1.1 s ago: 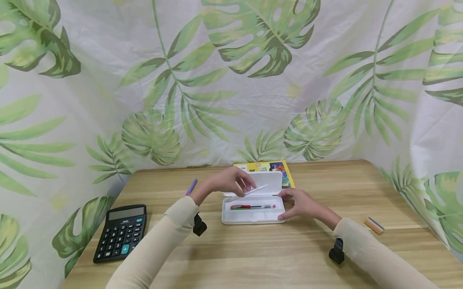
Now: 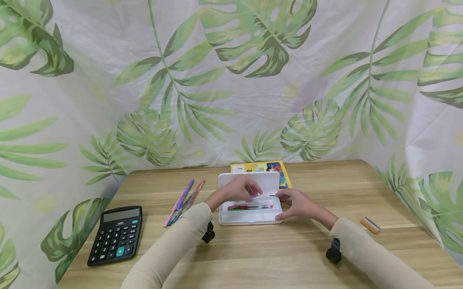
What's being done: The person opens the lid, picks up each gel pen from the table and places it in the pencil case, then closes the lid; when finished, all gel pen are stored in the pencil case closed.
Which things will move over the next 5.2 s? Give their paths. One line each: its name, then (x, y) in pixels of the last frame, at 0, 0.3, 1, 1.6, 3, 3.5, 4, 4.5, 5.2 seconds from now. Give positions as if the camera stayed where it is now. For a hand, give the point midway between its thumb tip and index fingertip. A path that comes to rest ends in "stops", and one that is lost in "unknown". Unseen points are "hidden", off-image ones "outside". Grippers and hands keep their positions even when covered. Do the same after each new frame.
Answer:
clear gel pen with coral-red ends: (195, 195) (195, 195) (195, 195) hidden (194, 195) (199, 197) (203, 200) (203, 204) (202, 205)
left hand: (248, 197) (247, 198) (238, 196) (200, 190) (190, 193) (197, 194) (201, 196) (197, 200) (196, 204)

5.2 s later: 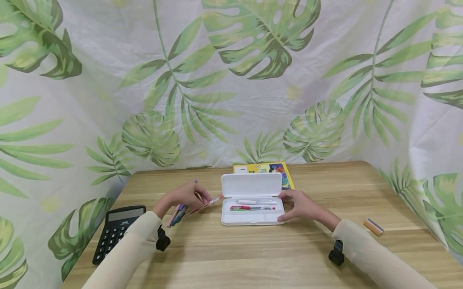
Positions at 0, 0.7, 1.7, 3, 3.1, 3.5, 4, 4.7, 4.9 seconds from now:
clear gel pen with coral-red ends: (205, 206) (234, 198) (257, 200) (256, 205) stops
left hand: (199, 204) (227, 196) (249, 199) (251, 200) (249, 200) (233, 196) (203, 192) (182, 200) (181, 201)

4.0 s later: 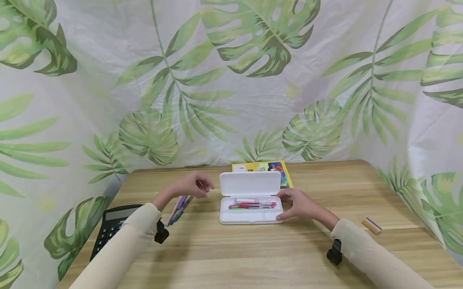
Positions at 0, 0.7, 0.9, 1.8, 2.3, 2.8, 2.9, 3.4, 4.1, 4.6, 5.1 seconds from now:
teal-capped gel pen: (183, 209) (183, 209) (183, 209) (187, 212) (190, 213) (191, 212) (191, 211) (205, 206) (234, 199) (246, 199) (253, 202)
left hand: (201, 191) (180, 199) (179, 200) (185, 207) (186, 208) (186, 207) (188, 206) (202, 203) (230, 195) (242, 196) (247, 199)

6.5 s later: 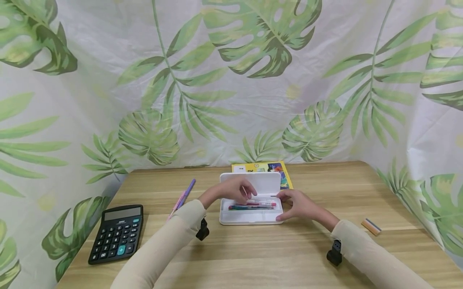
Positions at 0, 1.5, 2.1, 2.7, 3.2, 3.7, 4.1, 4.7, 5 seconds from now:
pink gel pen: (175, 208) (175, 208) (174, 209) (173, 207) (173, 207) (171, 207) (178, 207) (196, 206) (207, 206)
left hand: (242, 198) (174, 196) (172, 201) (170, 203) (169, 204) (167, 202) (174, 203) (190, 204) (202, 203)

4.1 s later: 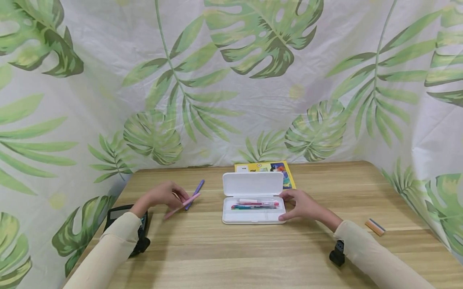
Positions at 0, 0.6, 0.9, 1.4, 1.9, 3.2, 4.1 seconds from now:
pink gel pen: (182, 206) (199, 206) (210, 205) (229, 204) (242, 202) (254, 200) (255, 203)
left hand: (177, 203) (193, 204) (205, 202) (223, 202) (237, 199) (249, 198) (244, 196)

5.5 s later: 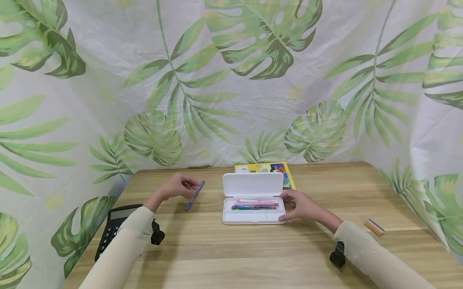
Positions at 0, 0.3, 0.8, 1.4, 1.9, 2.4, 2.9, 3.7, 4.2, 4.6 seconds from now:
purple gel pen: (195, 195) (195, 196) (195, 195) (198, 196) (198, 197) (193, 199) (196, 200) (213, 200) (231, 199) (243, 197)
left hand: (188, 189) (186, 189) (188, 191) (193, 193) (193, 194) (188, 195) (190, 196) (207, 198) (225, 197) (236, 195)

